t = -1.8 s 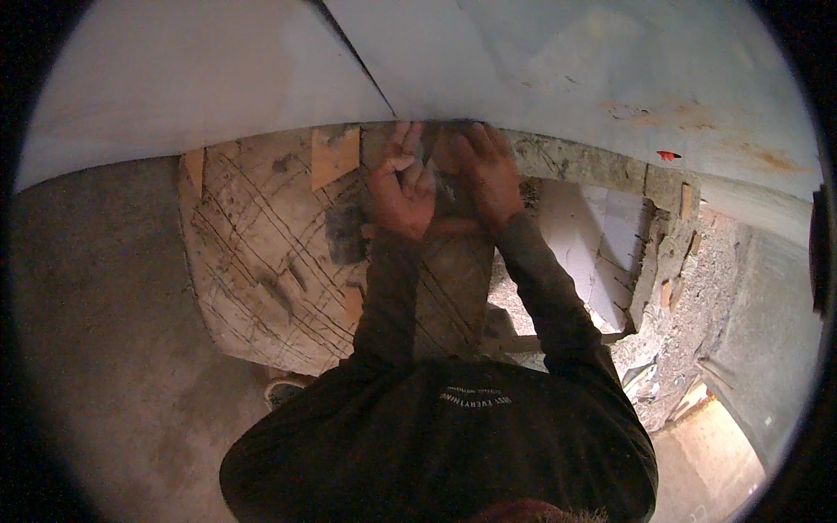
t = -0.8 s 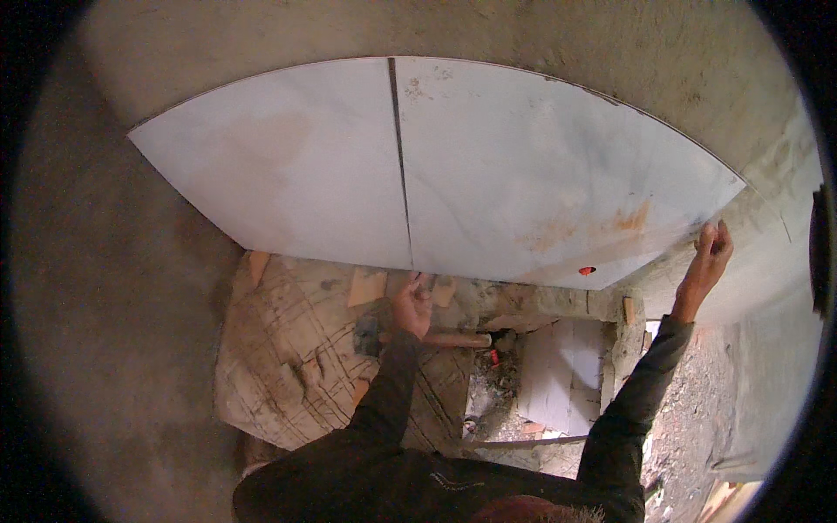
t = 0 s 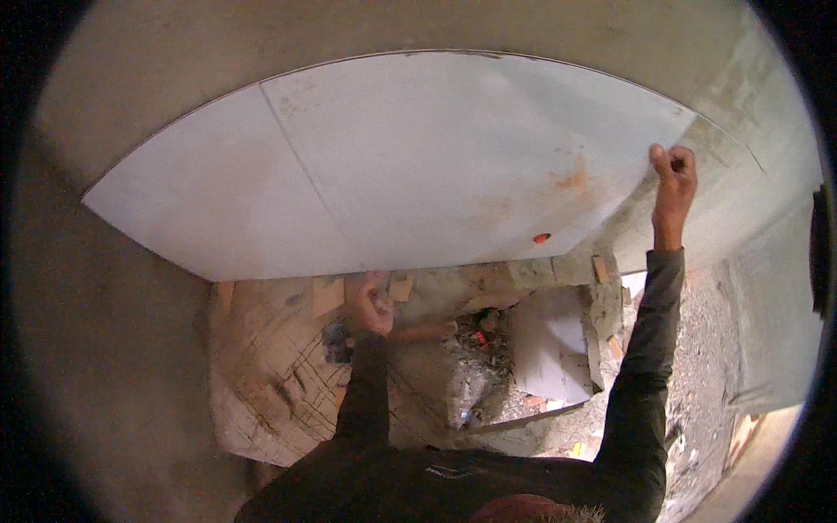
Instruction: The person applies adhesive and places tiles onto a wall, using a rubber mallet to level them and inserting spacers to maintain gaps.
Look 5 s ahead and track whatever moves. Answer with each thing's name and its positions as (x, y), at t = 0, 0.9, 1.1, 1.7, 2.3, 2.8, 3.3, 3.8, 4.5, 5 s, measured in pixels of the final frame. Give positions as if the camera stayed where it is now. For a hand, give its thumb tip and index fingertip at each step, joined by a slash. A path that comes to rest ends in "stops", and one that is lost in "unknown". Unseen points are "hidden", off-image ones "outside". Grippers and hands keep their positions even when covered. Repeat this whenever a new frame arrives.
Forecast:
rubber mallet with wooden handle: (390, 336) (390, 336) (390, 336) (370, 341) (395, 344) stops
large white tile with a round hole: (477, 157) (457, 172) (437, 189) (480, 244) (480, 244) (480, 244) (480, 244) (478, 190) (596, 151) (573, 136)
small gray tile shim: hidden hidden hidden hidden hidden (473, 354) (579, 293) (562, 274) (552, 267) (547, 268)
left hand: (372, 282)/(373, 270) (368, 281)/(369, 267) (366, 288)/(367, 279) (294, 394)/(290, 388) (292, 390)/(279, 378) (444, 355)/(436, 342) (503, 273)/(507, 270) (493, 271)/(498, 266) (613, 221)/(613, 213) (613, 212)/(611, 206)
right hand: (658, 149)/(666, 159) (663, 149)/(674, 168) (652, 140)/(661, 152) (411, 346)/(402, 340) (344, 396)/(339, 393) (455, 369)/(456, 354) (578, 299)/(572, 304) (561, 273)/(560, 274) (545, 273)/(551, 265) (542, 273)/(547, 267)

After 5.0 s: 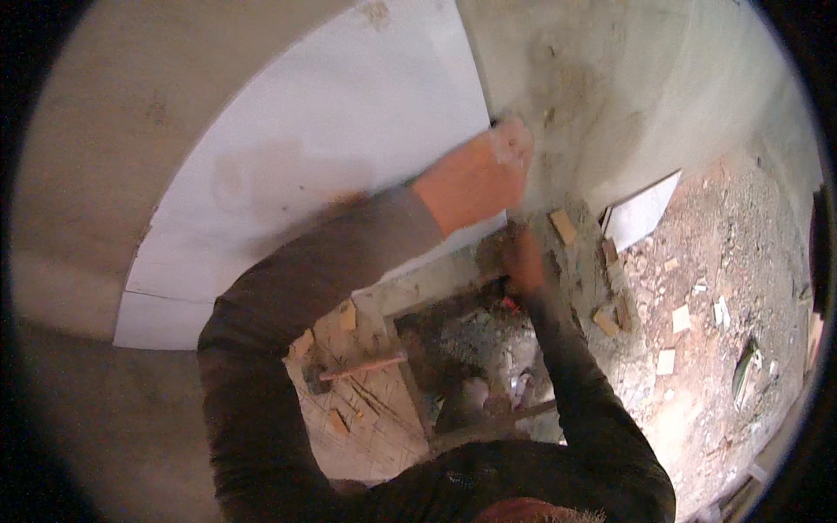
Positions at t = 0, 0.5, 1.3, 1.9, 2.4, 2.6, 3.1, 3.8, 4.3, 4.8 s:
large white tile with a round hole: (320, 150) (310, 181) (318, 187) (314, 194) stops
small gray tile shim: (498, 241) (491, 239) (500, 243) (480, 263) hidden hidden hidden hidden hidden hidden
left hand: (504, 167)/(500, 159) (506, 164)/(497, 153) (508, 192)/(512, 183) (346, 405)/(344, 401) (167, 330)/(159, 324) (136, 297)/(132, 294) (141, 285)/(139, 284) (408, 274)/(430, 268) (235, 333)/(246, 324) (232, 375)/(234, 372)
right hand: (503, 243)/(509, 233) (495, 240)/(505, 227) (511, 246)/(507, 230) (446, 332)/(442, 323) (243, 213)/(208, 214) (204, 176)/(184, 157) (183, 177)/(189, 142) (514, 43)/(547, 39) (406, 279)/(389, 269) (378, 365)/(362, 350)

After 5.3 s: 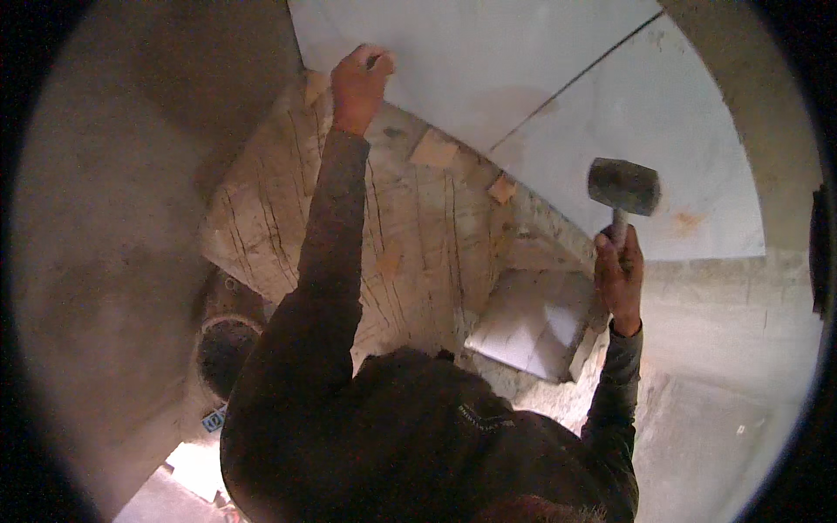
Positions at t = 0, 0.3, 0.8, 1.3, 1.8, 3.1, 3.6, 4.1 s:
rubber mallet with wooden handle: (619, 225) (578, 296) (556, 314) (559, 316) (568, 307) hidden hidden hidden
left hand: (392, 57)/(392, 60) (420, 149)/(412, 143) (440, 142)/(426, 130) (447, 143)/(427, 130) (448, 146)/(426, 142) outside outside outside
right hand: (596, 245)/(599, 243) (566, 303)/(568, 294) (547, 316)/(547, 320) (552, 315)/(553, 319) (564, 310)/(564, 312) unknown

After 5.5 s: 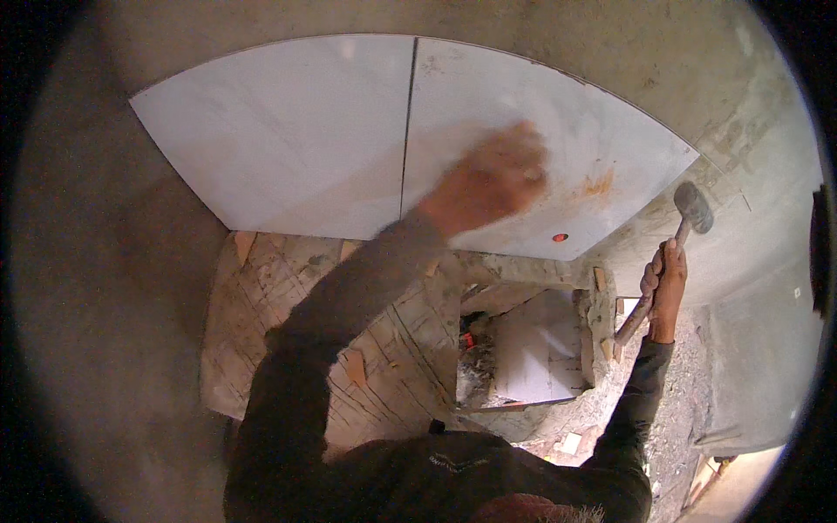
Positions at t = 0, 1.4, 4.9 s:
rubber mallet with wooden handle: (677, 245) (641, 252) (509, 254)
large white tile with a round hole: (543, 137) (520, 134) (513, 131)
left hand: (521, 173)/(529, 162) (658, 184)/(660, 182) (655, 159)/(658, 158)
right hand: (672, 239)/(663, 248) (642, 253)/(634, 246) (521, 274)/(515, 261)

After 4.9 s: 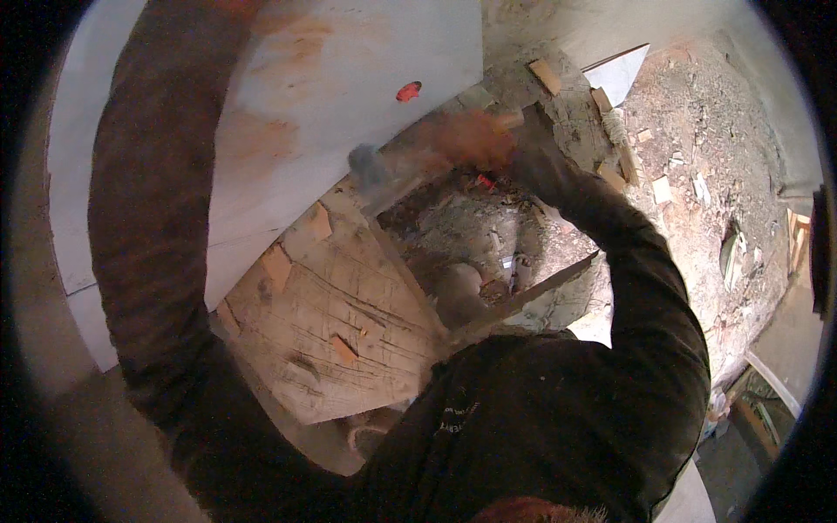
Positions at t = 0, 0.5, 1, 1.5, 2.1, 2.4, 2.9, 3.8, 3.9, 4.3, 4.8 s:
rubber mallet with wooden handle: (412, 152) (480, 160) (523, 82) (510, 121) (490, 123) (431, 74) outside hidden hidden hidden hidden
large white tile with a round hole: (275, 105) (275, 105) (275, 105) (275, 105) (275, 105) (275, 105) (275, 105) (256, 59) (254, 56) (250, 53) (267, 47)
left hand: outside (334, 14)/outside (292, 83)/(236, 62) (265, 89)/(207, 68) (377, 144)/(377, 149) (375, 126)/(377, 125) (361, 136)/(371, 143) (366, 149)/(383, 137) (370, 150)/(389, 139) (366, 152)/(384, 137) (374, 151)/(396, 134)
right hand: (441, 165)/(427, 152) (492, 187)/(491, 162) (533, 114)/(518, 122) (512, 148)/(506, 146) (494, 150)/(501, 121) (425, 101)/(441, 72) (484, 2)/outside unknown

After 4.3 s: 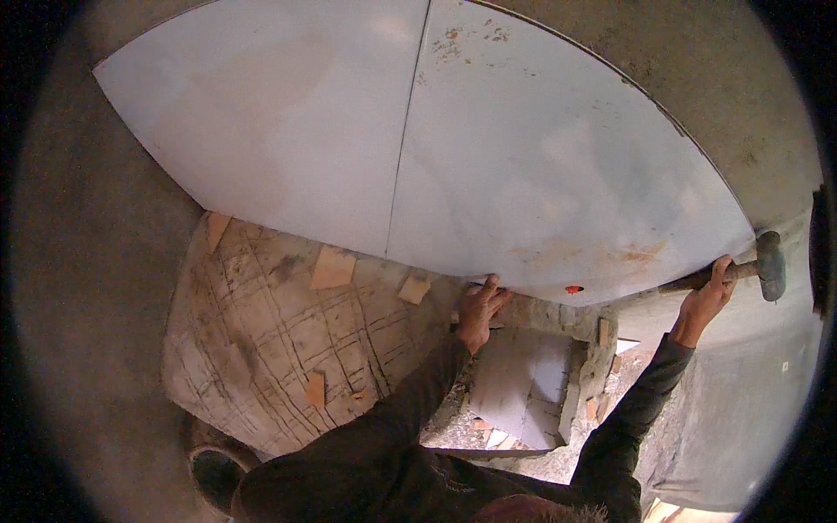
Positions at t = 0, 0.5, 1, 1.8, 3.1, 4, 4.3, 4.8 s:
rubber mallet with wooden handle: (736, 272) (737, 282) (732, 269) (617, 372) stops
large white tile with a round hole: (569, 170) (572, 179) (554, 201) (453, 158) (533, 280) (543, 286) stops
small gray tile shim: (571, 316) (571, 316) (571, 316) (571, 316) (571, 316) (572, 314) (563, 320) (587, 324)
left hand: (493, 280)/(499, 279) (495, 284)/(505, 285) (474, 278)/(476, 283) (466, 263)/(466, 273) (634, 283)/(632, 280) stops
right hand: (727, 258)/(724, 256) (724, 272)/(722, 267) (722, 256)/(718, 256) (613, 386)/(613, 389) (552, 323)/(569, 321) (563, 317)/(564, 322) (555, 323)/(552, 326) (576, 332)/(575, 331)

